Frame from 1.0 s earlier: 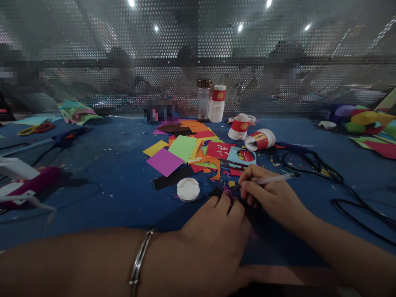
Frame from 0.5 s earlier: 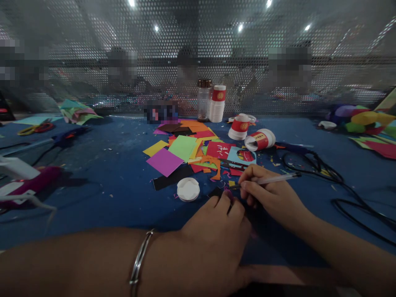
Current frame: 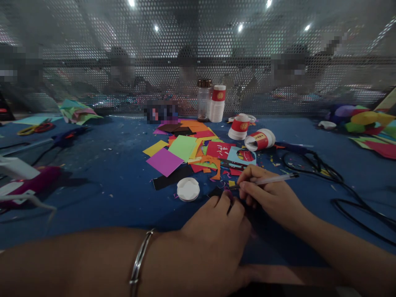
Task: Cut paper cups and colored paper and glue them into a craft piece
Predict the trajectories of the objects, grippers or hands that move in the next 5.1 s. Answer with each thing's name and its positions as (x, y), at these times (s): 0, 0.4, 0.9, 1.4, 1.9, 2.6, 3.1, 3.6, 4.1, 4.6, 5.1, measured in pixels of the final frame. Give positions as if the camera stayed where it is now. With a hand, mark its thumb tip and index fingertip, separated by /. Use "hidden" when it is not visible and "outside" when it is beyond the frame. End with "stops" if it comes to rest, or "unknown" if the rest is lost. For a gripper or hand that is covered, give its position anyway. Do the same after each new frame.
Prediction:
clear ballpoint pen: (267, 181) (267, 181) (267, 181) (274, 179) (247, 197) stops
purple paper strip: (229, 195) (229, 195) (229, 195) (229, 195) (240, 208) (234, 198) (234, 190) (225, 178) (223, 161) (219, 156) (208, 146)
left hand: (272, 279)/(243, 219) (268, 279)/(244, 221) (267, 280)/(244, 221) (274, 278)/(243, 218) (267, 275)/(247, 217) (260, 275)/(240, 222) (244, 194)/(241, 170) (225, 172)/(222, 154) (228, 157)/(219, 149) (218, 142)/(214, 146) (209, 138)/(205, 142)
right hand: (240, 185)/(241, 187) (240, 184)/(241, 188) (240, 182)/(242, 185) (246, 173)/(244, 173) (251, 177)/(236, 178) (234, 189)/(230, 190) (236, 168)/(238, 170) (230, 151)/(232, 154) (226, 164)/(230, 171) (227, 170)/(231, 175) (238, 156)/(240, 161)

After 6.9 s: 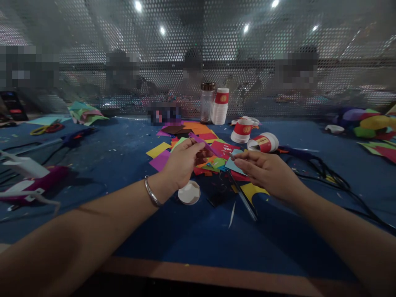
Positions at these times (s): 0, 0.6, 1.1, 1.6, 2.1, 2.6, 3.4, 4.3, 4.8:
purple paper strip: (204, 144) (210, 150) (211, 150) (211, 151) (211, 151) (211, 146) (212, 150) stops
small dark scissors: (234, 157) (232, 161) (232, 162) (233, 162) (233, 163) (231, 163) (234, 163) (228, 170) (227, 171)
left hand: (205, 144)/(204, 145) (210, 148)/(211, 150) (211, 149)/(212, 151) (210, 150)/(211, 152) (216, 148)/(212, 152) (218, 150)/(214, 147) (221, 154)/(220, 152) (216, 153)/(215, 152) (218, 156)/(217, 154)
right hand: (231, 162)/(232, 165) (230, 162)/(230, 169) (232, 161)/(230, 169) (232, 160)/(232, 168) (232, 161)/(231, 167) (231, 162)/(231, 169) (234, 159)/(235, 168) (226, 169)/(228, 179) (226, 171)/(227, 180)

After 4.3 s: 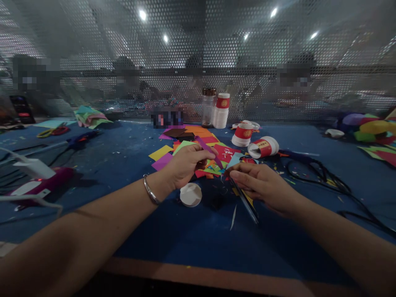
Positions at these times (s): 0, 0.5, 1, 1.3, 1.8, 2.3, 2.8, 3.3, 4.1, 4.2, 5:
purple paper strip: (210, 153) (212, 155) (211, 154) (204, 150) (220, 173) (230, 186) (233, 175) (232, 168) (234, 168) (234, 168) (222, 155)
small dark scissors: (229, 172) (228, 173) (229, 173) (232, 166) (243, 153) (248, 152) (245, 151) (240, 164) (236, 181) (236, 181) (236, 163)
left hand: (217, 156)/(216, 155) (219, 158)/(218, 156) (217, 153)/(217, 156) (210, 151)/(212, 152) (227, 168)/(226, 180) (238, 169)/(237, 183) (236, 167)/(226, 166) (232, 163)/(222, 162) (233, 163)/(219, 162) (232, 163)/(218, 162) (226, 160)/(221, 156)
right hand: (227, 171)/(228, 181) (227, 173)/(228, 182) (228, 172)/(229, 182) (233, 164)/(232, 172) (240, 155)/(240, 158) (238, 162)/(240, 162) (247, 151)/(242, 162) (233, 164)/(235, 174) (237, 165)/(239, 177) (237, 164)/(239, 177) (237, 160)/(239, 175)

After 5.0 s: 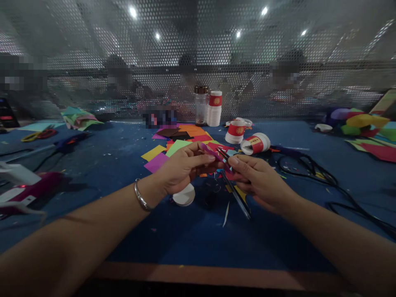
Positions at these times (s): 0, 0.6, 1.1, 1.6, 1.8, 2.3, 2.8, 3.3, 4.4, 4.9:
purple paper strip: (213, 153) (211, 153) (210, 156) (212, 156) (217, 160) (218, 162) (210, 154) (206, 171) (208, 152) (207, 152)
small dark scissors: (226, 160) (230, 157) (227, 156) (226, 164) (225, 165) (227, 169) (224, 166) (233, 168) hidden hidden
left hand: (217, 158)/(212, 153) (222, 158)/(211, 151) (215, 159)/(208, 150) (218, 167)/(218, 148) (219, 173)/(222, 156) (219, 176)/(226, 160) (214, 171)/(215, 154) (205, 182)/(214, 169) (210, 160)/(203, 151) (209, 159)/(201, 145)
right hand: (227, 157)/(230, 172) (219, 172)/(223, 168) (222, 161)/(230, 170) (222, 161)/(234, 173) (219, 167)/(232, 175) (218, 168)/(233, 178) (222, 165)/(233, 176) (232, 170)/(238, 170) (214, 199)/(214, 195) (215, 199)/(215, 196)

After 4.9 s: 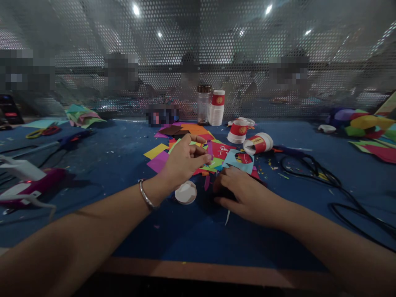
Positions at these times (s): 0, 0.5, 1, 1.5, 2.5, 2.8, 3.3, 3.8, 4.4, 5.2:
purple paper strip: (210, 151) (211, 151) (210, 152) (197, 138) (191, 155) (192, 154) (192, 154) hidden hidden hidden
small black paper piece: (213, 195) (214, 194) (218, 188) (216, 181) (197, 171) (193, 169) (193, 168) (194, 167) (198, 163) (204, 160)
left hand: (212, 158)/(204, 144) (212, 159)/(205, 145) (213, 158)/(208, 145) (198, 141)/(196, 139) (188, 161)/(187, 159) (187, 160)/(187, 159) (187, 160)/(187, 159) (189, 161)/(188, 159) (193, 154)/(191, 153) (204, 155)/(200, 151)
right hand: (217, 198)/(218, 195) (219, 197)/(219, 192) (222, 189)/(219, 188) (223, 180)/(221, 183) (201, 176)/(202, 171) (193, 175)/(194, 169) (194, 174)/(195, 168) (196, 175)/(197, 170) (205, 165)/(206, 163) (209, 159)/(212, 159)

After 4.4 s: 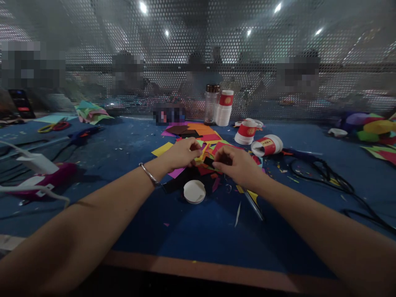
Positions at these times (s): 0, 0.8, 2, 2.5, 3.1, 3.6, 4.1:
small black paper piece: (209, 163) (214, 161) (203, 153) (213, 155) (216, 150) (217, 152) (217, 155)
blue hot glue gun: (304, 155) (304, 155) (304, 148) (311, 138) (279, 129) (256, 134) (254, 136)
left hand: (201, 154)/(199, 152) (213, 155)/(209, 152) (210, 164)/(204, 160) (208, 153)/(209, 150) (211, 153)/(210, 147) (212, 153)/(213, 148) (212, 155)/(215, 151)
right hand: (213, 165)/(215, 164) (219, 160)/(222, 160) (289, 144)/(298, 152) (305, 137)/(312, 144) (272, 135)/(288, 132) (254, 148)/(267, 137) (254, 150)/(262, 139)

